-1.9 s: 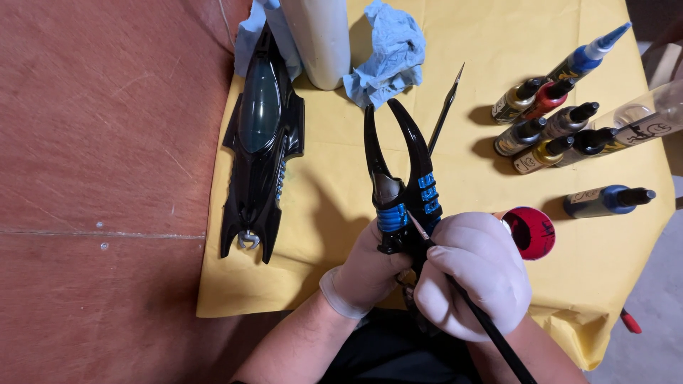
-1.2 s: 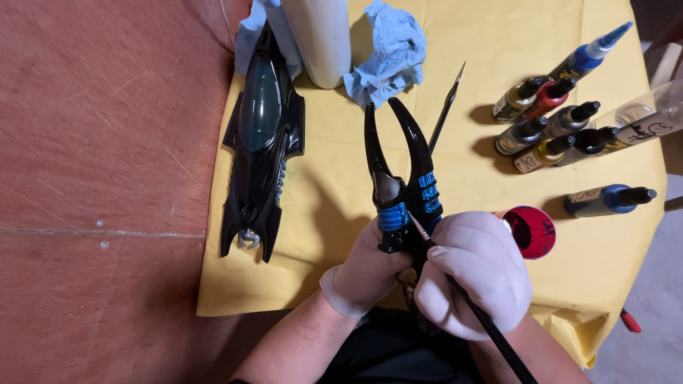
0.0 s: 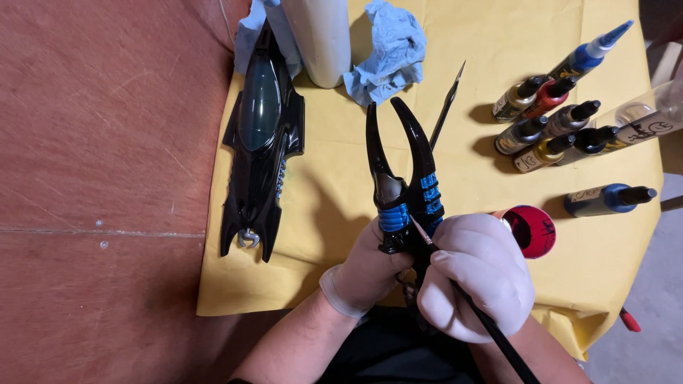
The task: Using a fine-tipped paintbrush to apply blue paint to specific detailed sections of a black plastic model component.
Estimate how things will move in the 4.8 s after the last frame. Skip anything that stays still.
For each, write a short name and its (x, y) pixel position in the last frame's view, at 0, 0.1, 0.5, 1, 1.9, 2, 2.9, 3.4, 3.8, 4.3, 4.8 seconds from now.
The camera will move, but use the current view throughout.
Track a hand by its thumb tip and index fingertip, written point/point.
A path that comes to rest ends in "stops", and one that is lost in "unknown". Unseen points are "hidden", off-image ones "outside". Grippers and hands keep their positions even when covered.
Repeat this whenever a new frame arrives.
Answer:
black pronged model part with blue ribs: (410, 212) (410, 212) (410, 214) (410, 215) (411, 216) (411, 215) (414, 239) (429, 243) (407, 235) (407, 226) (411, 219)
long black fine-tipped paintbrush: (477, 308) (477, 308) (477, 310) (478, 314) (483, 313) (481, 312) (639, 285) (575, 255) (641, 314) (552, 297) (565, 302)
left hand: (421, 255)/(425, 240) (423, 257)/(425, 242) (423, 257)/(427, 244) (419, 258)/(426, 243) (416, 260)/(428, 246) (420, 258)/(428, 245) (392, 228)/(440, 250) (428, 241)/(435, 252) (418, 269)/(437, 249) (414, 263)/(424, 234) (416, 259)/(422, 210)
right hand: (437, 258)/(442, 258) (438, 259)/(441, 259) (437, 262)/(442, 262) (436, 265)/(443, 266) (442, 265)/(449, 268) (442, 264)/(448, 267) (584, 254)/(587, 256) (537, 238)/(541, 227) (612, 312)/(620, 289) (495, 276)/(507, 266) (497, 275)/(496, 261)

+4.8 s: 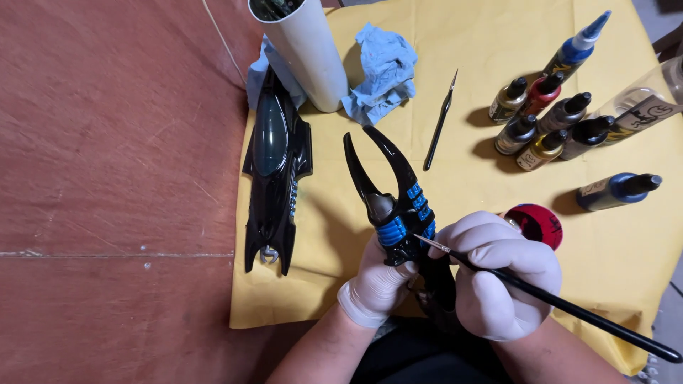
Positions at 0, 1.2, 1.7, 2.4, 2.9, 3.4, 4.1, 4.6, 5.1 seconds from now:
long black fine-tipped paintbrush: (544, 295) (510, 305) (502, 306) (500, 306) (501, 309) (504, 310) (511, 311) (498, 314) (490, 314)
left hand: (415, 263)/(421, 217) (423, 265)/(428, 228) (424, 265)/(430, 226) (425, 264)/(435, 242) (424, 265)/(434, 242) (427, 266)/(432, 236) (417, 265)/(424, 224) (418, 265)/(427, 244) (422, 263)/(426, 235)
right hand: (478, 273)/(477, 259) (457, 262)/(460, 261) (447, 261)/(453, 258) (446, 258)/(450, 257) (448, 261)/(452, 259) (449, 262)/(453, 260) (458, 272)/(461, 272) (444, 270)/(444, 265) (438, 268)/(435, 263)

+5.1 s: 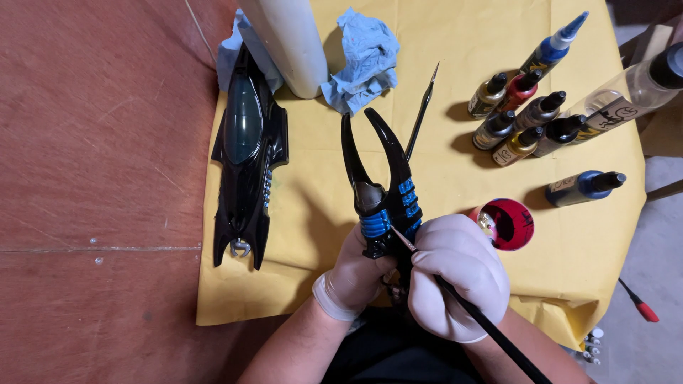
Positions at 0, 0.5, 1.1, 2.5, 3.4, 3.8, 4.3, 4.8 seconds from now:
black pronged model part with blue ribs: (391, 221) (391, 221) (392, 221) (403, 238) stops
long black fine-tipped paintbrush: (472, 309) (475, 308) (476, 308) (521, 322) (520, 320) (518, 319) (523, 318) (524, 318)
left hand: (401, 257)/(405, 229) (396, 261)/(403, 227) (397, 262)/(410, 245) (412, 264)/(422, 236) (413, 275)/(418, 244) (411, 273)/(415, 253) (412, 274)/(419, 245) (413, 271)/(420, 246)
right hand: (420, 263)/(418, 258) (423, 258)/(422, 256) (423, 260)/(421, 256) (459, 285)/(461, 286) (458, 280)/(458, 284) (456, 284)/(457, 284) (460, 278)/(459, 282) (461, 280)/(460, 283)

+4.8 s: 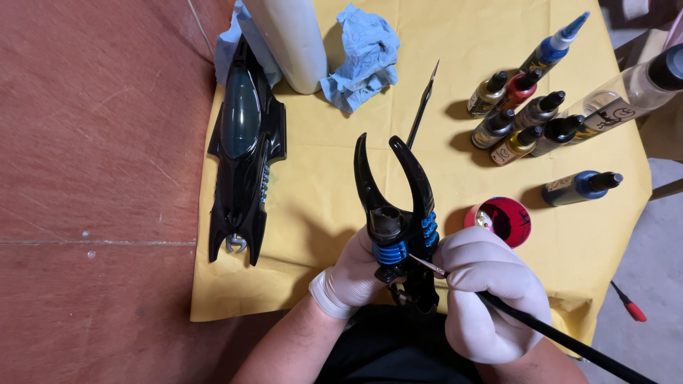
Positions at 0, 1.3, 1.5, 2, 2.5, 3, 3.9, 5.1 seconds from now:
long black fine-tipped paintbrush: (525, 317) (531, 315) (534, 314) (537, 314) (537, 315) (533, 319) (553, 269) (547, 276)
left hand: (412, 269)/(419, 244) (412, 271)/(419, 244) (411, 270)/(416, 248) (412, 268)/(419, 248) (411, 273)/(414, 253) (411, 273)/(413, 255) (411, 259)/(421, 228) (419, 261)/(420, 229)
right hand: (461, 278)/(462, 282) (464, 278)/(464, 279) (465, 275)/(465, 279) (466, 277)/(465, 277) (466, 276)/(466, 280) (465, 276)/(465, 280) (473, 234)/(481, 234) (467, 227)/(474, 235)

